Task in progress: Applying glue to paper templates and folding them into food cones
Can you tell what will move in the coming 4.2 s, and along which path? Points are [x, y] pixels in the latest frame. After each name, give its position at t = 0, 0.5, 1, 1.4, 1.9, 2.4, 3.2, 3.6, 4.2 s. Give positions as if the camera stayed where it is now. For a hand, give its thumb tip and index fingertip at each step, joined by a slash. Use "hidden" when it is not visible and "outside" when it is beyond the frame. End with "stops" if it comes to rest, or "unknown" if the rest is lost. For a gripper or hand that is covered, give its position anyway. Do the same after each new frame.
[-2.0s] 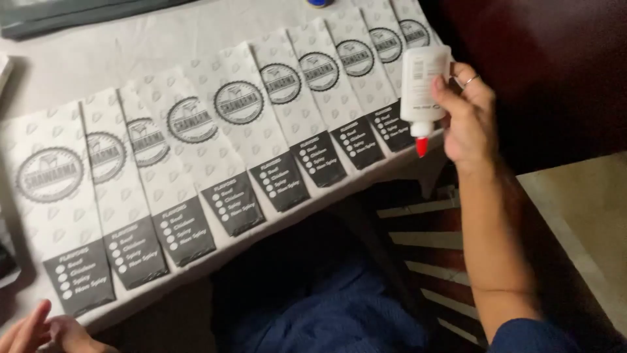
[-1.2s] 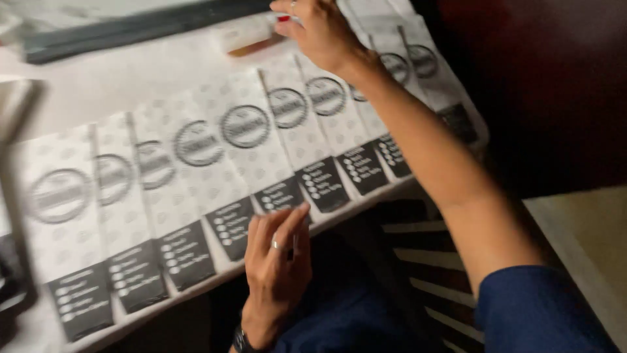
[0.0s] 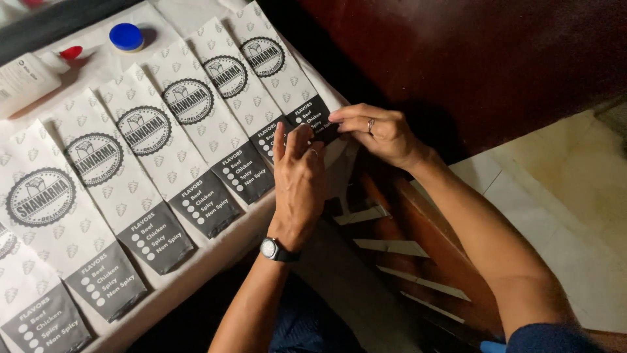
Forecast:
left hand: [327, 145]/[322, 144] [316, 141]/[310, 145] [319, 139]/[312, 134] [342, 151]/[321, 133] [295, 180]/[288, 169] [289, 173]/[289, 179] [285, 168]/[278, 169] [289, 173]/[291, 169] [257, 207]/[252, 202]
right hand: [339, 127]/[335, 130] [327, 126]/[337, 122] [320, 125]/[327, 110] [332, 113]/[329, 112] [309, 163]/[300, 158] [304, 156]/[305, 157] [292, 151]/[300, 142] [296, 153]/[295, 151] [273, 192]/[267, 190]

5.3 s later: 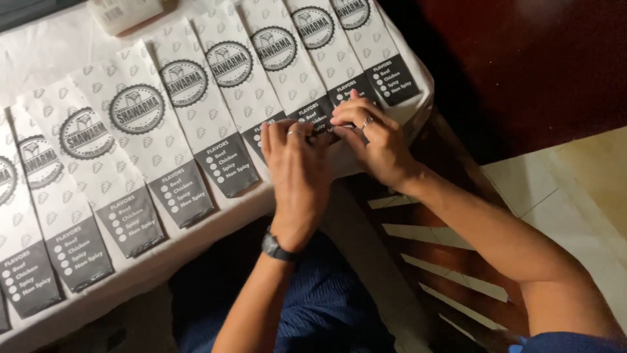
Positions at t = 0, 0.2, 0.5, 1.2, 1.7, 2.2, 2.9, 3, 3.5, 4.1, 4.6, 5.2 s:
left hand: [325, 141]/[313, 134] [318, 141]/[314, 141] [295, 172]/[300, 156] [279, 171]/[277, 173] [279, 170]/[266, 163] [284, 167]/[279, 159] [237, 198]/[231, 190] [234, 203]/[232, 198] [226, 209]/[231, 202] [230, 201]/[228, 200] [238, 184]/[229, 193] [249, 182]/[223, 184]
right hand: [331, 125]/[331, 121] [333, 131]/[328, 128] [336, 122]/[323, 125] [299, 158]/[300, 160] [280, 154]/[290, 142] [286, 153]/[276, 150] [256, 186]/[248, 181] [259, 187]/[251, 185] [257, 184]/[250, 186] [250, 185]/[251, 183] [253, 173]/[264, 179] [237, 173]/[243, 172]

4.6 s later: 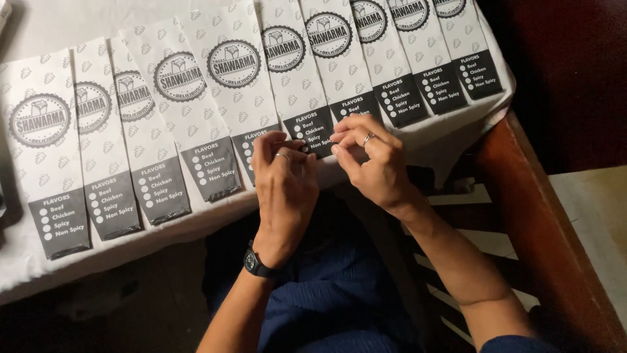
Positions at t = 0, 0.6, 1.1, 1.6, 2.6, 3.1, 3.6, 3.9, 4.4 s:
left hand: [312, 153]/[302, 160] [322, 152]/[301, 149] [290, 189]/[297, 176] [263, 187]/[260, 182] [255, 176]/[254, 168] [241, 201]/[244, 193] [212, 209]/[208, 201] [206, 201]/[204, 205] [208, 194]/[197, 201]
right hand: [332, 143]/[342, 150] [324, 139]/[328, 139] [340, 137]/[332, 136] [284, 180]/[280, 177] [274, 165]/[271, 156] [278, 163]/[265, 162] [231, 201]/[228, 195] [228, 193]/[237, 192] [224, 184]/[227, 181]

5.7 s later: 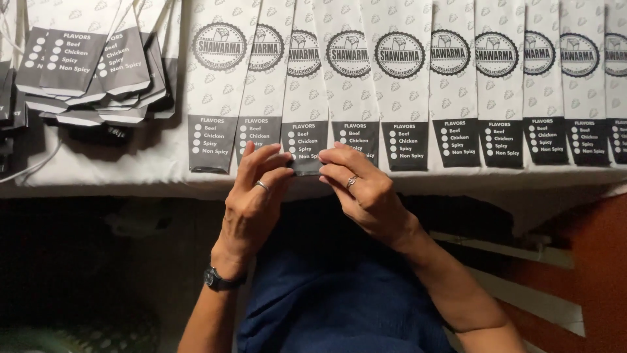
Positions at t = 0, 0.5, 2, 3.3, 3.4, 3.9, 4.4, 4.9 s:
left hand: [289, 174]/[289, 172] [292, 162]/[284, 171] [247, 176]/[246, 165] [238, 159]/[236, 158] [233, 160]/[233, 155] [226, 159]/[233, 150] [200, 181]/[188, 161] [199, 179]/[196, 178]
right hand: [318, 175]/[319, 171] [316, 163]/[326, 169] [274, 179]/[272, 170] [270, 160]/[266, 152] [274, 162]/[266, 153] [275, 165]/[265, 154] [224, 182]/[218, 172] [224, 182]/[226, 181]

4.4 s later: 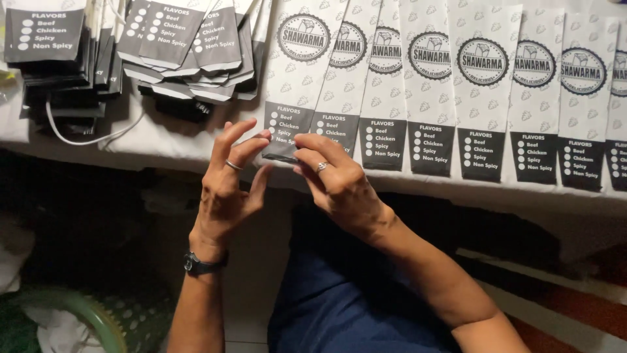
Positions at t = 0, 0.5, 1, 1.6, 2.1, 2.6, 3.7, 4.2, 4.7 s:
bunch of printed shawarma paper wrappers: [506, 96] [506, 96] [506, 96] [506, 96] [506, 96] [506, 96] [466, 92] [447, 85] [452, 87]
left hand: [270, 162]/[267, 141] [267, 161]/[267, 159] [273, 151]/[259, 151] [286, 146]/[248, 131] [261, 141]/[249, 135] [285, 138]/[254, 130] [419, 87]/[358, 54] [455, 95]/[406, 52] [462, 97]/[414, 70]
right hand: [295, 166]/[292, 155] [294, 166]/[296, 165] [295, 154]/[304, 152] [295, 153]/[296, 143] [291, 156]/[293, 145] [311, 162]/[312, 129] [554, 115]/[615, 95] [477, 93]/[524, 44] [468, 97]/[514, 47]

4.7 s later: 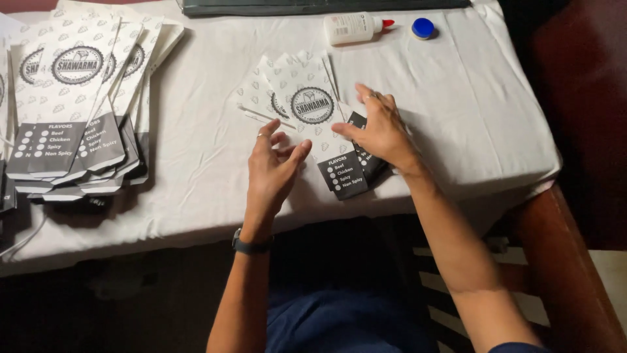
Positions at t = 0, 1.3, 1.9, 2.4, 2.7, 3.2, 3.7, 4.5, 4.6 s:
bunch of printed shawarma paper wrappers: [323, 126] [322, 123] [322, 123] [319, 121] [325, 105] [311, 104] [320, 102] [327, 123] [336, 129]
left hand: [308, 140]/[277, 123] [332, 249]/[331, 256] [313, 140]/[288, 137] [322, 129]/[288, 139] [328, 122]/[297, 134] [317, 123]/[309, 121] [316, 119]/[305, 121] [279, 154]/[245, 117] [287, 152]/[254, 114]
right hand: [331, 133]/[356, 87] [369, 266]/[372, 257] [336, 121]/[362, 107] [320, 129]/[355, 122] [342, 121]/[349, 94] [387, 97]/[381, 90] [433, 108]/[463, 74] [394, 126]/[411, 112] [419, 119]/[426, 112]

